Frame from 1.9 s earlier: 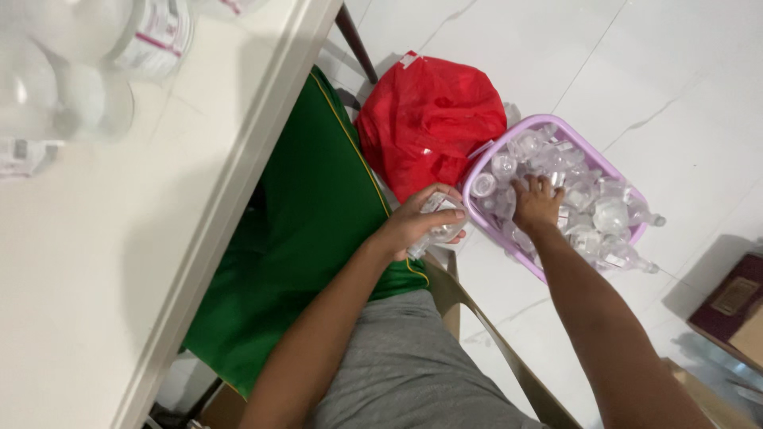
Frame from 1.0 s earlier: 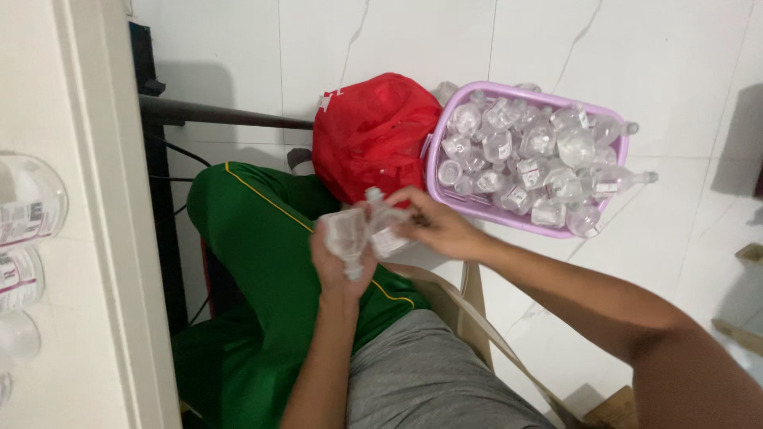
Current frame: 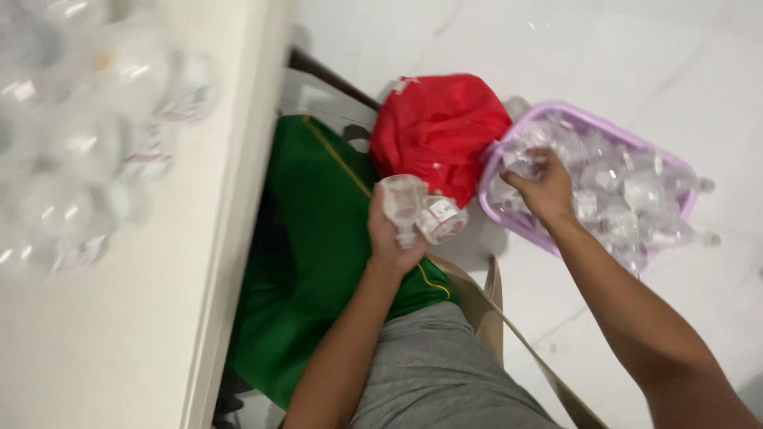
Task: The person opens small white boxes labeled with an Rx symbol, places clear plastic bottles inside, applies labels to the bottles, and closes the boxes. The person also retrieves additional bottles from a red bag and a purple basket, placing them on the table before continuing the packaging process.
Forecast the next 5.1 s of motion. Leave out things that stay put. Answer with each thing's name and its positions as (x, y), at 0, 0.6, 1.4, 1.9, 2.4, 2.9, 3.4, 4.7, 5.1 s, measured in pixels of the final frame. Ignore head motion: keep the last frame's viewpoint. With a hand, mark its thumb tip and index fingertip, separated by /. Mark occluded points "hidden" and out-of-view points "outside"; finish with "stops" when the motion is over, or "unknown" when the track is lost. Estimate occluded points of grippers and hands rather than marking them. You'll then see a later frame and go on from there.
clear plastic bottle: (403, 205) (170, 398) outside outside outside (153, 323) (138, 278) (89, 336) (89, 336)
clear plastic bottle: (441, 218) outside outside outside (29, 371) (29, 371) (35, 385) (32, 407) (32, 407)
clear plastic bottle: (522, 158) outside outside outside outside outside outside outside outside
red bag: (439, 131) (439, 131) (439, 131) (439, 131) (439, 131) (439, 131) (439, 131) (406, 176) (393, 178)
left hand: (375, 188)/(417, 186) outside/(83, 376) outside outside outside outside (127, 385)/outside (400, 215)/(396, 206) (424, 230)/(395, 213)
right hand: (504, 177)/(532, 155) (210, 409)/(174, 287) outside outside (137, 386)/(82, 407) (99, 424)/(97, 346) (112, 327)/(84, 295) (445, 153)/(443, 146) (397, 209)/(397, 211)

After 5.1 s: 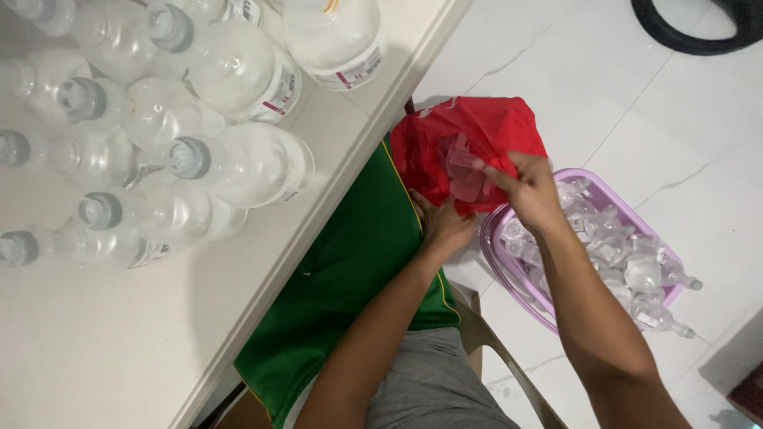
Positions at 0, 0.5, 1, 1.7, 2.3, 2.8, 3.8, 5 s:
red bag: (467, 153) (491, 145) (494, 148) (500, 141) (495, 141) (493, 142) (457, 154) outside
bunch of flattened Rx boxes: hidden (484, 154) (484, 154) (458, 159) (466, 153) (468, 154) (524, 173) outside
left hand: (475, 211)/(450, 190) (442, 192)/(432, 188) (453, 179)/(454, 171) (415, 176)/(431, 154) (417, 183)/(430, 160) (438, 201)/(454, 171) (445, 177)/(448, 175) outside
right hand: (486, 169)/(484, 172) (574, 157)/(569, 152) (521, 156)/(522, 149) (456, 172)/(464, 162) (478, 152)/(483, 154) (445, 162)/(441, 164) (541, 166)/(537, 160) outside/(172, 428)

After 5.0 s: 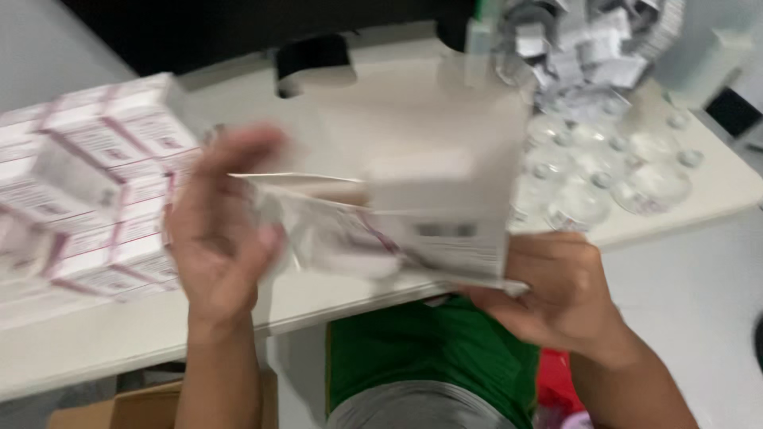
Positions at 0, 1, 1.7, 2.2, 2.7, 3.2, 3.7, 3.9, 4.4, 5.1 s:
red bag: (556, 381) (556, 381) (556, 381) (556, 381) (597, 277) (602, 269) (611, 280) (615, 283) (624, 275) (608, 287)
bunch of flattened Rx boxes: (399, 203) (347, 87) (368, 90) (358, 132) stops
bunch of flattened Rx boxes: hidden hidden hidden hidden hidden hidden (582, 299) (592, 320) (596, 318) hidden
left hand: (277, 243)/(262, 161) (333, 136)/(327, 127) (361, 156)/(349, 111) (642, 335)/(676, 320) (553, 334)/(551, 320) (556, 315)/(574, 300) (574, 268)/(589, 268) (588, 281)/(601, 285) (581, 285)/(589, 292) (590, 327)/(595, 330)
right hand: (475, 285)/(478, 266) (356, 142)/(353, 115) (356, 143)/(343, 104) (718, 278)/(696, 277) (605, 328)/(602, 313) (597, 314)/(588, 306) (583, 315)/(574, 311) (583, 317)/(577, 313) (603, 307)/(596, 302) (570, 295)/(557, 288)

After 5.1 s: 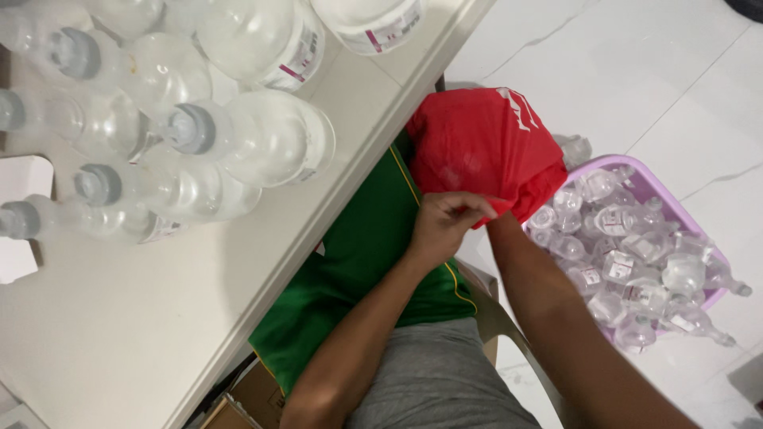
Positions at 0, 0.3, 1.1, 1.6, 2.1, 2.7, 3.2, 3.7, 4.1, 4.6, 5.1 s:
red bag: (486, 153) (489, 152) (480, 146) (468, 147) (473, 180) outside stops
bunch of flattened Rx boxes: hidden hidden hidden (479, 182) (503, 198) (569, 260) (559, 342) outside outside outside outside
left hand: (486, 212)/(493, 214) (471, 202)/(476, 203) (479, 220)/(488, 221) (457, 186)/(465, 186) (466, 191)/(442, 161) (495, 218)/(476, 184) (420, 337)/(421, 287) unknown
right hand: (468, 150)/(454, 148) (476, 176)/(470, 178) (491, 149)/(472, 143) (498, 167)/(479, 159) (518, 194)/(503, 192) (593, 236)/(573, 219) (653, 299)/(627, 223) (215, 260)/(213, 217) outside outside (44, 288)/(18, 261)

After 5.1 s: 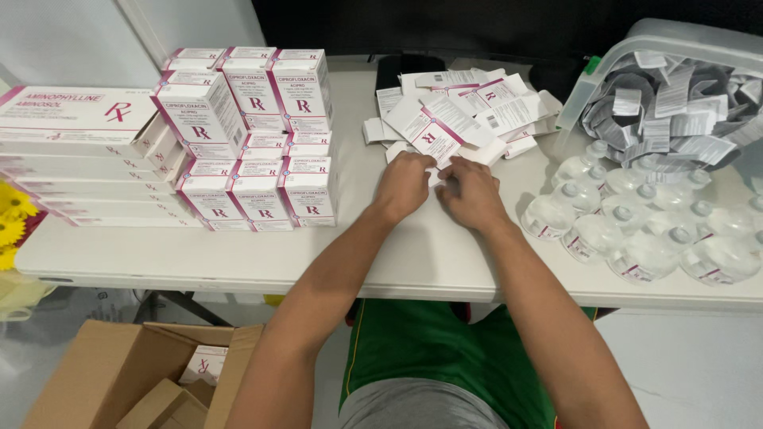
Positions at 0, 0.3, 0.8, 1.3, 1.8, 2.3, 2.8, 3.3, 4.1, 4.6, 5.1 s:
small white Rx box: (429, 133) (425, 139) (447, 207) (431, 219) (382, 201) (460, 226) (505, 256) (466, 250) (449, 277) stops
left hand: (428, 174)/(433, 163) (433, 139)/(405, 139) (438, 172)/(466, 167) (416, 198)/(414, 179) (376, 217)/(344, 189) (488, 279)/(442, 214) (519, 319)/(518, 273) (462, 220)/(451, 203) (442, 235)/(443, 221) (451, 250)/(446, 228) (457, 267)/(450, 227)
right hand: (440, 192)/(444, 176) (443, 189)/(455, 154) (426, 298)/(427, 261) (455, 255)/(481, 212) (486, 233)/(483, 213) (467, 274)/(488, 212) (539, 261)/(543, 224) (489, 218)/(500, 196) (477, 222)/(488, 221) (475, 224)/(465, 222) (476, 232)/(475, 220)

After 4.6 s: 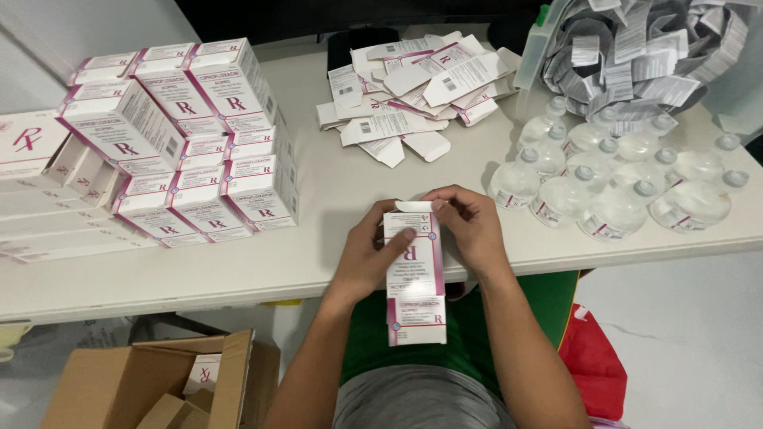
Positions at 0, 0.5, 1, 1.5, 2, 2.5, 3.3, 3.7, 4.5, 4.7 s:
small white Rx box: (414, 265) (414, 266) (418, 273) (416, 282) (416, 284) (410, 289) (412, 284) (382, 253) (412, 205) (407, 202)
left hand: (412, 233)/(406, 211) (418, 251)/(408, 210) (420, 255)/(405, 210) (425, 285)/(420, 219) (423, 278)/(415, 217) (420, 268)/(414, 225) (395, 228)/(410, 227) (360, 201)/(372, 218) (411, 225)/(375, 196) (397, 235)/(371, 217)
right hand: (435, 202)/(424, 201) (436, 210)/(434, 198) (435, 216)/(428, 209) (445, 245)/(449, 230) (450, 236)/(445, 227) (443, 238)/(451, 246) (439, 228)/(432, 234) (419, 261)/(420, 198) (409, 243)/(451, 171) (422, 236)/(460, 171)

